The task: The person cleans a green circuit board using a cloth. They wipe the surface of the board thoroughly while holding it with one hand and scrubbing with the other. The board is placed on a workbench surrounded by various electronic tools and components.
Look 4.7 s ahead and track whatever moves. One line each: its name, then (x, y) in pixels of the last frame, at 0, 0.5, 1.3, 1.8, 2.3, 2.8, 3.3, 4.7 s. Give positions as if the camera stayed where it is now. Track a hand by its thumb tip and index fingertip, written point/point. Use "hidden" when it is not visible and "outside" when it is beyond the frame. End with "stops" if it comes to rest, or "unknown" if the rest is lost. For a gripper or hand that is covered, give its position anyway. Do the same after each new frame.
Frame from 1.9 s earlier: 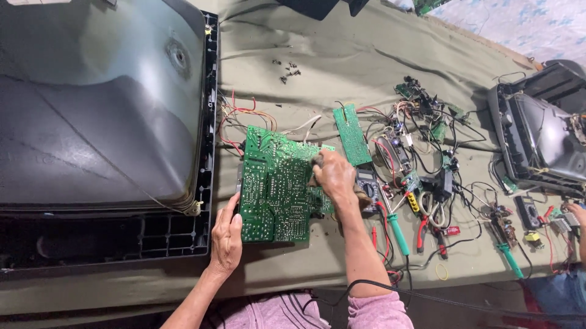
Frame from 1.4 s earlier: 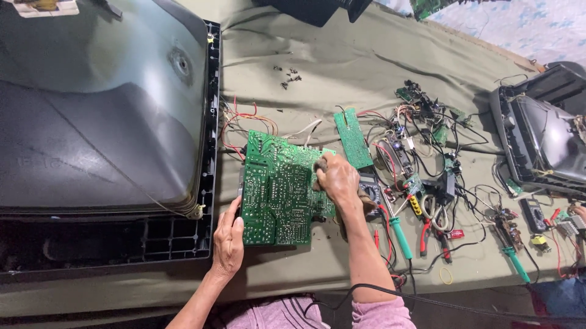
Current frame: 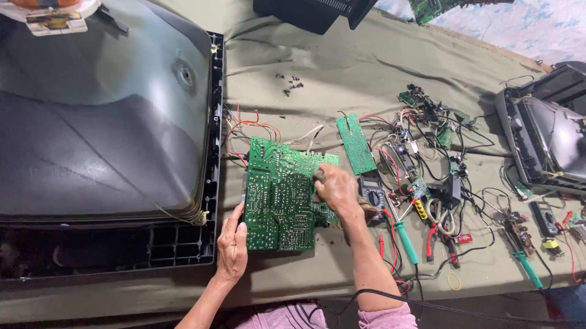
brown cloth: (342, 193) (337, 190) (332, 171) (334, 176) (331, 176) (333, 176) (328, 175) (330, 166)
right hand: (318, 178)/(321, 177) (316, 178)/(318, 176) (309, 163)/(313, 153) (310, 165)/(314, 155) (304, 167)/(309, 156) (309, 165)/(312, 155) (305, 165)/(309, 156) (307, 152)/(310, 145)

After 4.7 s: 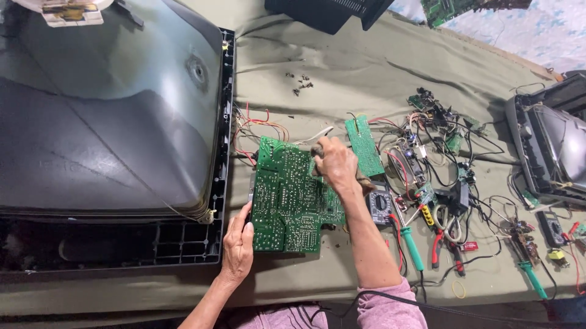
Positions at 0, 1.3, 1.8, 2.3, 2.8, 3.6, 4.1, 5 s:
brown cloth: (339, 168) (329, 156) (327, 160) (342, 163) (317, 164) (314, 161) (315, 162) (300, 164)
right hand: (316, 153)/(319, 146) (305, 147)/(308, 138) (302, 150)/(306, 142) (316, 146)/(320, 141) (290, 159)/(289, 148) (287, 158)/(289, 150) (287, 159)/(287, 148) (271, 157)/(272, 151)

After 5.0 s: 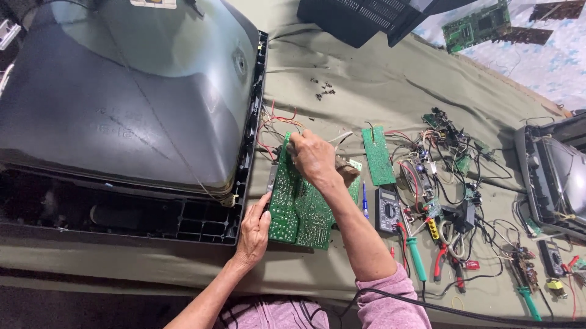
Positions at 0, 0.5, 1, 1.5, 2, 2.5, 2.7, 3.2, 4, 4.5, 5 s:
brown cloth: (321, 162) (322, 158) (319, 162) (325, 163) (337, 172) (325, 177) (319, 175) (321, 179) (339, 196) (325, 192) (328, 191)
right hand: (295, 152)/(297, 147) (294, 151)/(297, 143) (292, 152)/(296, 148) (298, 159)/(299, 150) (312, 163)/(314, 154) (297, 167)/(300, 162) (291, 167)/(293, 161) (297, 171)/(298, 163) (317, 187)/(317, 177) (302, 182)/(303, 174) (303, 180)/(305, 172)

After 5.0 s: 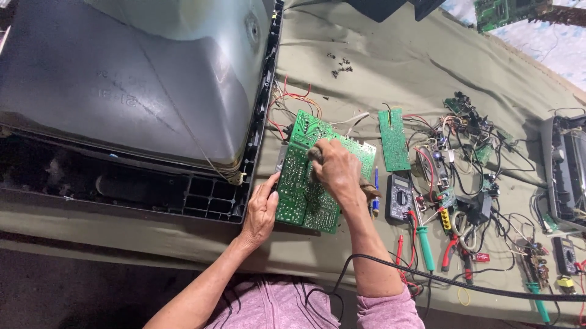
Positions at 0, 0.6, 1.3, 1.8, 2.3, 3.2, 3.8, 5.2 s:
large green circuit board: (323, 172) (323, 173) (322, 174) (321, 173) (322, 173) (330, 178) (355, 180) (323, 173)
brown cloth: (341, 174) (339, 175) (333, 171) (334, 170) (328, 171) (349, 208) (304, 222) (260, 166)
left hand: (273, 192)/(279, 173) (273, 192)/(279, 173) (273, 192)/(279, 173) (272, 192)/(278, 173) (272, 192)/(279, 173) (291, 220)/(285, 192) (294, 221)/(290, 189) (306, 173)/(311, 161)
right hand: (314, 161)/(317, 152) (309, 165)/(313, 158) (304, 160)/(308, 154) (304, 162)/(308, 153) (301, 160)/(305, 153) (338, 199)/(338, 190) (315, 221)/(305, 203) (372, 191)/(386, 182)

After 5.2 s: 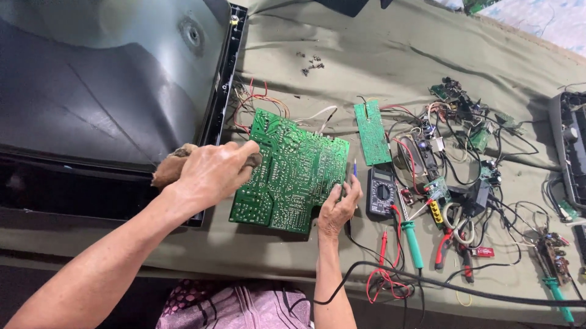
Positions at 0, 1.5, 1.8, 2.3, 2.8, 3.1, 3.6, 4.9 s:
brown cloth: (194, 164) (284, 144) stops
left hand: (246, 169)/(251, 157) (314, 161)/(319, 164) (313, 158)/(313, 160) (318, 160)/(315, 159) (320, 161)/(316, 160) (323, 160)/(319, 161) (321, 166)/(319, 170) (321, 161)/(319, 166)

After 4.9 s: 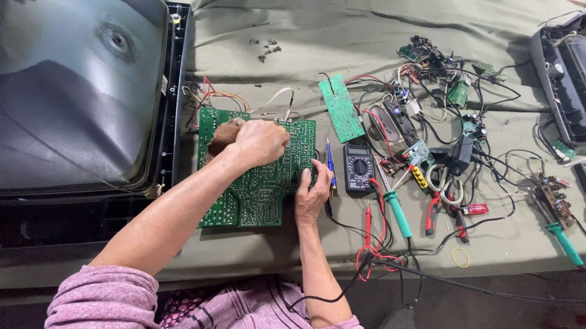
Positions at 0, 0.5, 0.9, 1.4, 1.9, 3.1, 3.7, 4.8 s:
brown cloth: (233, 136) (231, 127) (231, 129) (229, 138) (233, 139) (246, 155) (245, 153) (189, 141)
left hand: (277, 145)/(277, 151) (276, 137)/(275, 140) (277, 140)/(277, 144) (274, 149)/(273, 153) (280, 150)/(279, 155) (289, 169)/(284, 171) (288, 165)/(283, 169) (247, 146)/(247, 151)

